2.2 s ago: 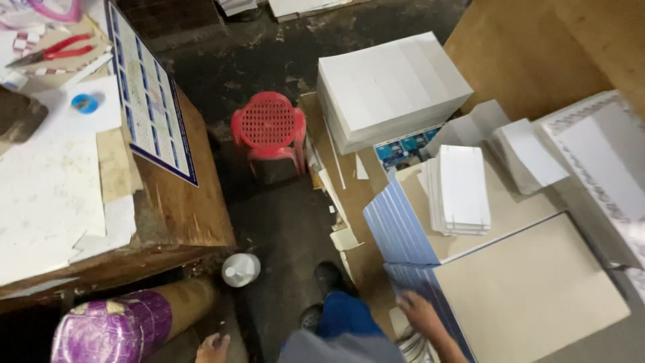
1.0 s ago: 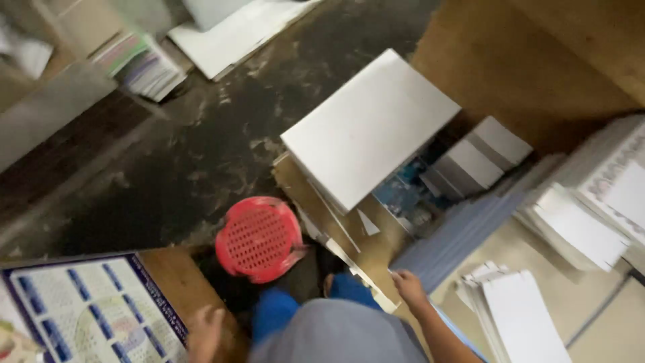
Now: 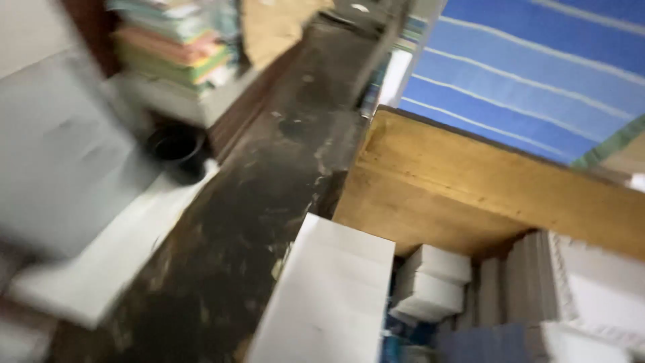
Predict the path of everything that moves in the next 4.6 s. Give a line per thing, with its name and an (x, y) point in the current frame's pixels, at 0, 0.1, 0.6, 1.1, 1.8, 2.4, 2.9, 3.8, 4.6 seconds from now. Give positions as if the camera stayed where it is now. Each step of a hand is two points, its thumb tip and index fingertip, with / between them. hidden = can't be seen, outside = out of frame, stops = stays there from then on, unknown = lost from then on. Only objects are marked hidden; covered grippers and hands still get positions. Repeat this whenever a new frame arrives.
red plastic stool: (191, 287) (191, 287) (191, 287) (266, 338) (290, 300) (273, 325) (260, 316) stops
batch of large white die-cut sheets: (324, 302) (324, 302) (324, 302) (324, 302) (324, 302) (324, 302) (324, 302) (329, 239) (306, 238)
left hand: (222, 356)/(212, 345) (210, 347)/(203, 336) (209, 312)/(210, 304) (247, 314)/(248, 305) (294, 292)/(296, 284) (296, 286)/(300, 277) (288, 280)/(291, 274) (303, 272)/(313, 260) (284, 267)/(278, 255)
right hand: (391, 299)/(392, 292) (378, 309)/(380, 302) (307, 261)/(314, 257) (301, 232)/(303, 228) (263, 306)/(266, 300) (303, 328)/(311, 323) (353, 276)/(362, 279) (344, 280)/(339, 281) (336, 266)/(336, 266)

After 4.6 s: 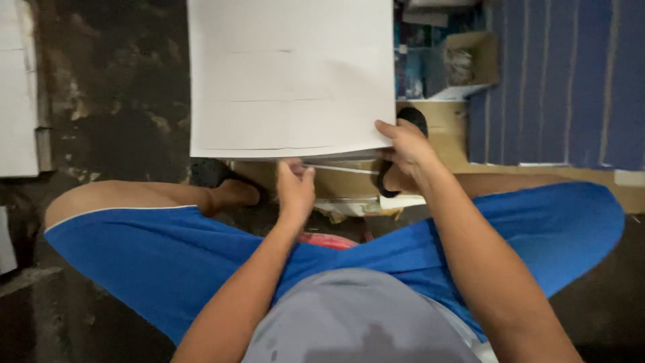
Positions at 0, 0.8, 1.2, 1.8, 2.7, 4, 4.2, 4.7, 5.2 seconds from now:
batch of large white die-cut sheets: (291, 48) (289, 54) (289, 54) (284, 60) (304, 32) (309, 37) (312, 48) (319, 65) (316, 69)
left hand: (311, 167)/(293, 157) (283, 158)/(281, 153) (281, 157)/(274, 159) (219, 139)/(236, 130) (186, 81)/(220, 111) (214, 63)/(218, 66) (216, 76)/(221, 77) (233, 99)/(228, 106) (256, 117)/(234, 98)
right hand: (379, 120)/(378, 121) (387, 112)/(379, 113) (390, 109)/(383, 111) (395, 106)/(383, 112) (394, 62)/(393, 82) (399, 46)/(410, 35) (402, 57)/(407, 43) (411, 94)/(417, 92) (421, 126)/(400, 147)

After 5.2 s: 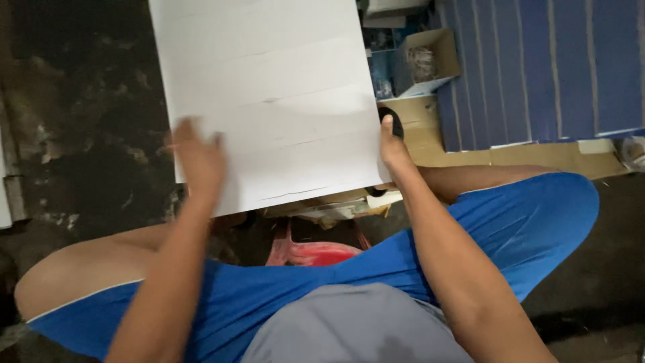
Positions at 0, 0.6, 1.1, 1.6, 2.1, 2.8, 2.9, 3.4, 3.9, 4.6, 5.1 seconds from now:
batch of large white die-cut sheets: (268, 79) (262, 87) (267, 92) (267, 86) (266, 79) (270, 77) (274, 75) (277, 78) (283, 77) (283, 80) (265, 89)
bundle of white slotted cards: hidden (329, 161) (329, 161) (329, 161) (329, 161) (333, 152) (335, 154) (340, 156) (341, 155) (332, 156) (308, 139)
left hand: (219, 136)/(192, 120) (272, 154)/(259, 133) (273, 155)/(260, 132) (276, 150)/(259, 128) (351, 184)/(331, 128) (346, 156)/(321, 124) (344, 156)/(320, 124) (366, 109)/(346, 124) (357, 112)/(350, 135) (347, 101)/(338, 130) (319, 127)/(304, 118)
right hand: (386, 117)/(371, 140) (377, 111)/(372, 137) (381, 114)/(369, 134) (361, 118)/(357, 134) (370, 107)/(366, 133) (359, 139)/(350, 131) (359, 139)/(349, 131) (373, 107)/(360, 121) (379, 102)/(376, 127) (395, 99)/(376, 128) (352, 127)/(355, 129)

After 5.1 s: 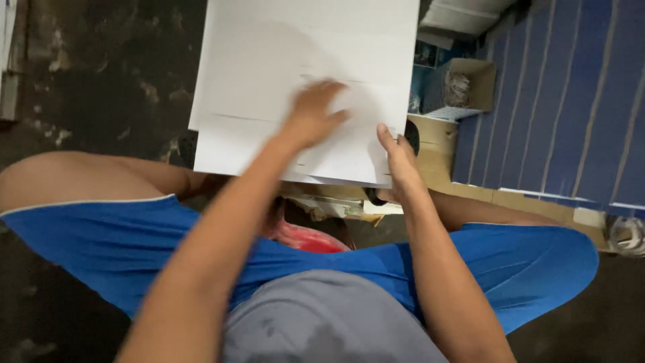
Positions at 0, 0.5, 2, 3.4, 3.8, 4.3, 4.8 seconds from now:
bundle of white slotted cards: (333, 126) (336, 156) (339, 120) (331, 142) (327, 139) (323, 125) (303, 110)
left hand: (346, 118)/(334, 105) (291, 183)/(287, 112) (304, 118)/(297, 103) (325, 141)/(325, 119) (323, 143)/(324, 120) (321, 116)/(314, 98) (301, 81)/(295, 75)
right hand: (379, 128)/(380, 132) (331, 139)/(358, 128) (360, 124)/(375, 94) (381, 111)/(375, 108) (427, 99)/(420, 106) (528, 111)/(521, 107) (335, 124)/(334, 115)

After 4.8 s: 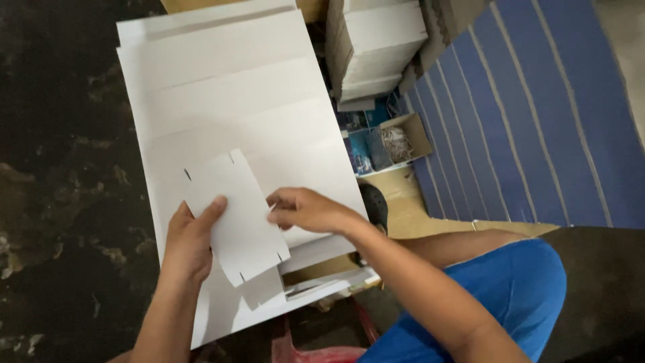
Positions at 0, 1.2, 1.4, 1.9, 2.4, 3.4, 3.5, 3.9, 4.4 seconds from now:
bundle of white slotted cards: (236, 216) (392, 0) outside (390, 3) (388, 3) outside outside (392, 0) outside
left hand: (222, 197)/(217, 190) (247, 243)/(215, 217) (248, 242)/(215, 214) (247, 244)/(217, 216) (251, 245)/(219, 220) (249, 240)/(217, 213) (250, 244)/(218, 218) (249, 242)/(218, 217) (250, 239)/(221, 214)
right hand: (269, 215)/(266, 204) (392, 19)/(388, 26) (394, 17)/(395, 27) (390, 23)/(386, 35) (415, 3)/(426, 11) (349, 38)/outside (355, 28)/outside (357, 33)/(394, 5) (377, 5)/(383, 27)

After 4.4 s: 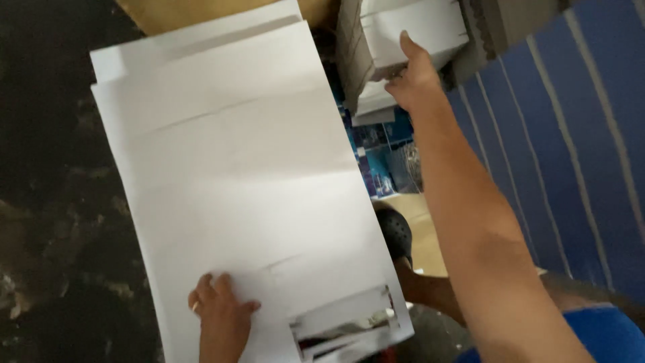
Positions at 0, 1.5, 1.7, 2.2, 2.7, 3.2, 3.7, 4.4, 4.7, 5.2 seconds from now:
batch of large white die-cut sheets: (242, 182) (267, 206) (264, 210) (269, 213) (272, 223) (273, 226) (277, 226) (273, 220) (266, 229) (255, 208)
bundle of white slotted cards: (413, 33) (391, 173) stops
bundle of white slotted cards: hidden (243, 333) (243, 337) (248, 336) outside (251, 340) (251, 348) (274, 334) (301, 338) (256, 303)
left hand: (256, 308)/(223, 280) (185, 330)/(203, 329) (181, 334)/(200, 334) (182, 333)/(197, 336) (182, 343)/(196, 345) (178, 343)/(199, 337) (183, 339)/(199, 336) (186, 337)/(207, 350) (191, 348)/(174, 360) (221, 320)/(212, 298)
right hand: (406, 40)/(410, 59) (253, 321)/(268, 302) (248, 325)/(268, 304) (259, 316)/(288, 314) outside/(226, 339) (280, 308)/(297, 319) (262, 313)/(289, 314) (294, 313)/(317, 295) (321, 315)/(348, 278) (285, 301)/(292, 277)

